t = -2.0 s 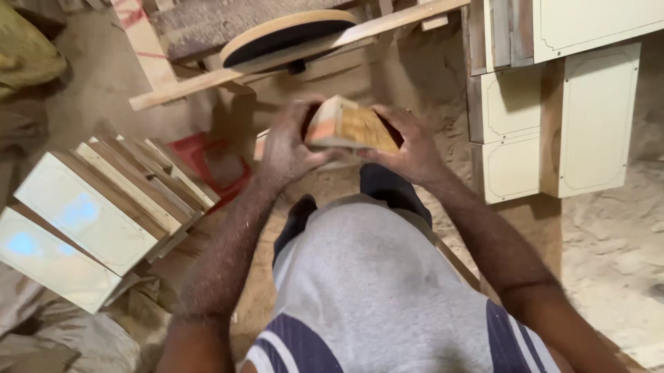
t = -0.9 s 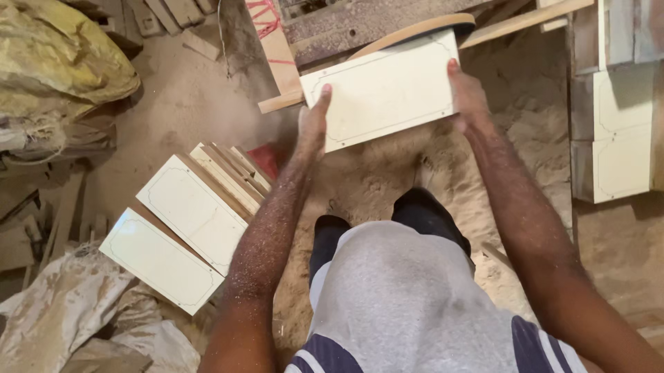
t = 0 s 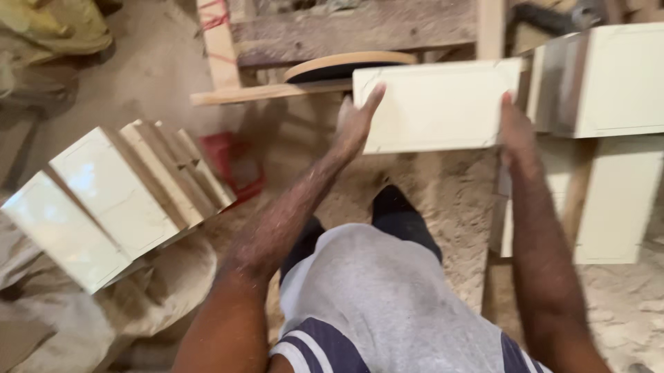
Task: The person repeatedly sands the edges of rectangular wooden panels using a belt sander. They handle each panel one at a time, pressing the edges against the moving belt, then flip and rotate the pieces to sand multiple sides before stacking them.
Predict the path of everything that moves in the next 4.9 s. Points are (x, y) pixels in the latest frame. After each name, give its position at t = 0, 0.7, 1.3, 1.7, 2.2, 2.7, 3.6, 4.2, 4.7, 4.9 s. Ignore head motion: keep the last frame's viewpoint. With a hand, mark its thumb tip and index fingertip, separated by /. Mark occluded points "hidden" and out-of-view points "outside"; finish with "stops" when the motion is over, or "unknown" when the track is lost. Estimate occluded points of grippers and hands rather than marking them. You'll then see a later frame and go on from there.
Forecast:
cream-faced wooden box panel: (436, 107) (357, 144) (351, 136) (360, 133) (369, 131) (352, 163) (352, 110) (379, 106) (396, 107) (399, 112)
left hand: (384, 95)/(356, 102) (332, 103)/(336, 104) (332, 89)/(332, 103) (344, 84)/(329, 100) (358, 81)/(341, 96) (324, 154)/(269, 106) (298, 100)/(306, 109) (325, 95)/(322, 110) (342, 94)/(322, 111) (348, 99)/(337, 116)
right hand: (497, 100)/(509, 96) (382, 107)/(375, 109) (374, 94)/(372, 108) (385, 90)/(384, 101) (401, 92)/(395, 112) (389, 168)/(400, 137) (414, 96)/(402, 101) (448, 95)/(434, 103) (469, 98)/(455, 100) (470, 108)/(458, 111)

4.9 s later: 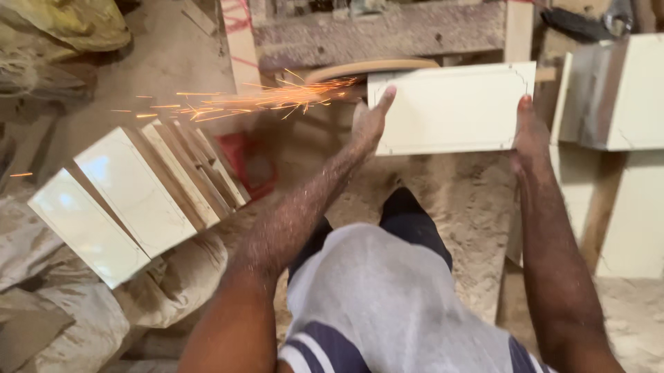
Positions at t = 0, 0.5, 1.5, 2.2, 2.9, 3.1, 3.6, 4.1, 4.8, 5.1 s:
cream-faced wooden box panel: (450, 109) (466, 188) (614, 217) (623, 179) stops
cream-faced wooden box panel: (135, 192) (135, 192) (135, 192) (135, 192) (199, 154) (254, 170) (417, 172) (376, 128) (380, 123) (383, 123)
left hand: (393, 95)/(375, 112) (418, 213)/(400, 163) (421, 212)/(420, 198) (236, 168)/(182, 165) (197, 173)/(159, 153) (277, 211)/(215, 177) (403, 145)/(380, 125) (356, 78)/(356, 85) (356, 67)/(353, 79) (358, 66)/(350, 80)
right hand: (528, 103)/(509, 106) (551, 209)/(526, 186) (635, 282)/(592, 267) (468, 188)/(459, 183) (410, 194)/(412, 184) (354, 194)/(343, 162) (456, 150)/(446, 129) (411, 84)/(402, 91) (404, 73)/(402, 94) (406, 72)/(407, 85)

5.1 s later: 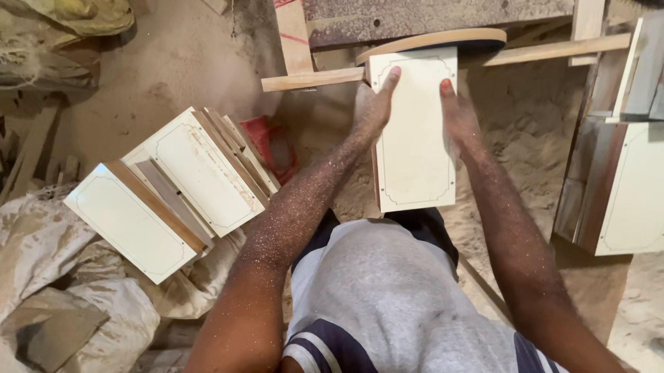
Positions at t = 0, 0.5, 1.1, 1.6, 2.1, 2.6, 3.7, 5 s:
cream-faced wooden box panel: (413, 130) (433, 127) (441, 146) (385, 88) (391, 85) (441, 80) (413, 85) (490, 127)
left hand: (396, 72)/(380, 83) (422, 64)/(390, 82) (479, 185)/(465, 128) (347, 93)/(350, 100) (348, 70)/(348, 81) (383, 59)/(367, 79) (369, 71)/(350, 57) (482, 106)/(435, 92)
right hand: (448, 83)/(440, 92) (477, 81)/(463, 89) (510, 192)/(538, 141) (490, 89)/(463, 91) (480, 73)/(461, 82) (523, 64)/(501, 73) (506, 97)/(503, 87) (564, 131)/(635, 92)

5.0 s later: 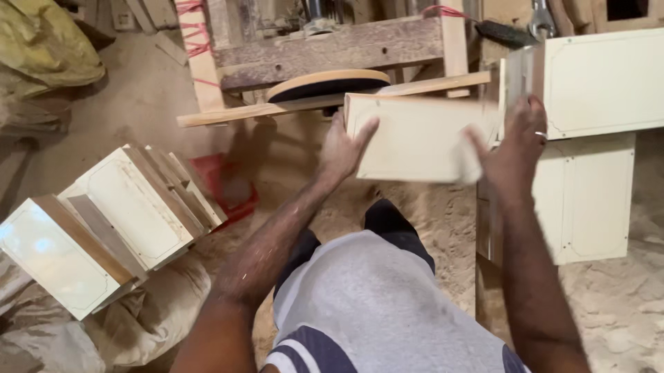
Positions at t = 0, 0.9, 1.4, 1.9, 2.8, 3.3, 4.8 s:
cream-faced wooden box panel: (420, 138) (338, 129) (344, 128) (357, 129) (347, 153) (325, 103) (363, 88)
left hand: (380, 116)/(353, 109) (316, 82)/(320, 93) (319, 80)/(314, 96) (333, 79)/(326, 99) (325, 150)/(274, 103) (272, 99)/(284, 108) (301, 79)/(290, 100)
right hand: (463, 133)/(514, 92) (356, 87)/(364, 95) (358, 82)/(363, 98) (369, 82)/(377, 94) (389, 166)/(403, 132) (389, 96)/(386, 101) (422, 75)/(416, 91)

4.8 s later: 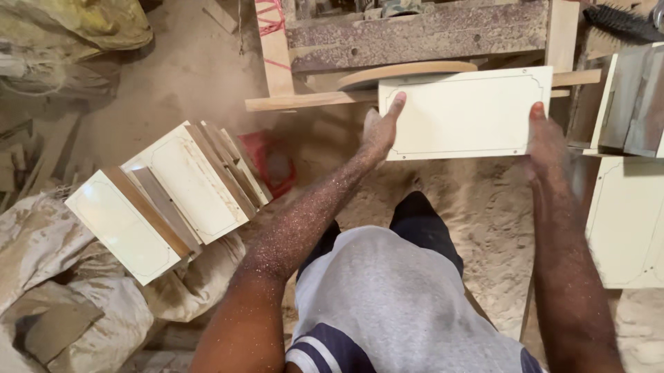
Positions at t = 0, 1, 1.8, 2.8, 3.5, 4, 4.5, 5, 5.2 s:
cream-faced wooden box panel: (464, 114) (492, 223) (585, 252) (542, 226) (374, 158) (386, 154) (420, 148) (501, 194) (529, 208)
left hand: (401, 101)/(372, 116) (503, 260)/(492, 222) (638, 329)/(647, 277) (576, 313)/(619, 318) (359, 122)/(354, 124) (366, 107)/(358, 111) (409, 93)/(384, 105) (533, 234)/(524, 172) (597, 242)/(594, 165)
right hand: (542, 109)/(517, 120) (582, 256)/(542, 212) outside/(620, 252) (563, 244)/(527, 213) (405, 143)/(399, 137) (407, 126)/(406, 138) (448, 125)/(440, 124) (499, 223)/(507, 208) (550, 243)/(554, 219)

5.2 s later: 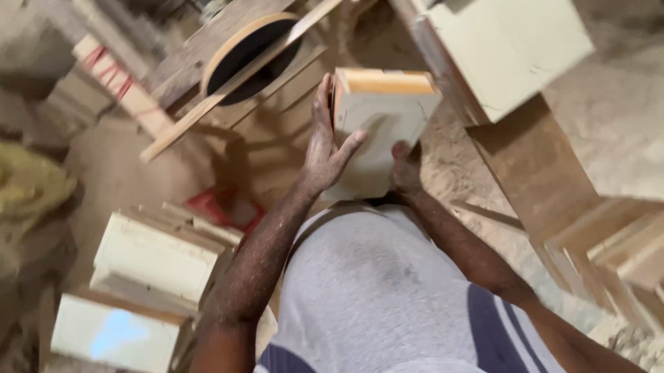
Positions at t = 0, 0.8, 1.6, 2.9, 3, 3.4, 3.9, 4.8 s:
cream-faced wooden box panel: (379, 130) outside (498, 37) stops
stained cream-faced wooden box panel: (156, 257) (156, 257) (156, 257) (282, 170) (271, 166) (258, 153) (257, 154) (258, 146)
left hand: (367, 132)/(322, 78) (296, 220)/(284, 209) (170, 254)/(107, 296) (224, 151)/(225, 157) (209, 141)/(218, 145) (186, 129)/(201, 129) (188, 131)/(205, 141) (191, 124)/(195, 141)
right hand: (392, 149)/(395, 126) outside/(528, 9) (345, 202)/(353, 193) (271, 136)/(276, 135) (257, 127)/(268, 125) (227, 114)/(243, 125) (227, 114)/(252, 121) (223, 111)/(245, 116)

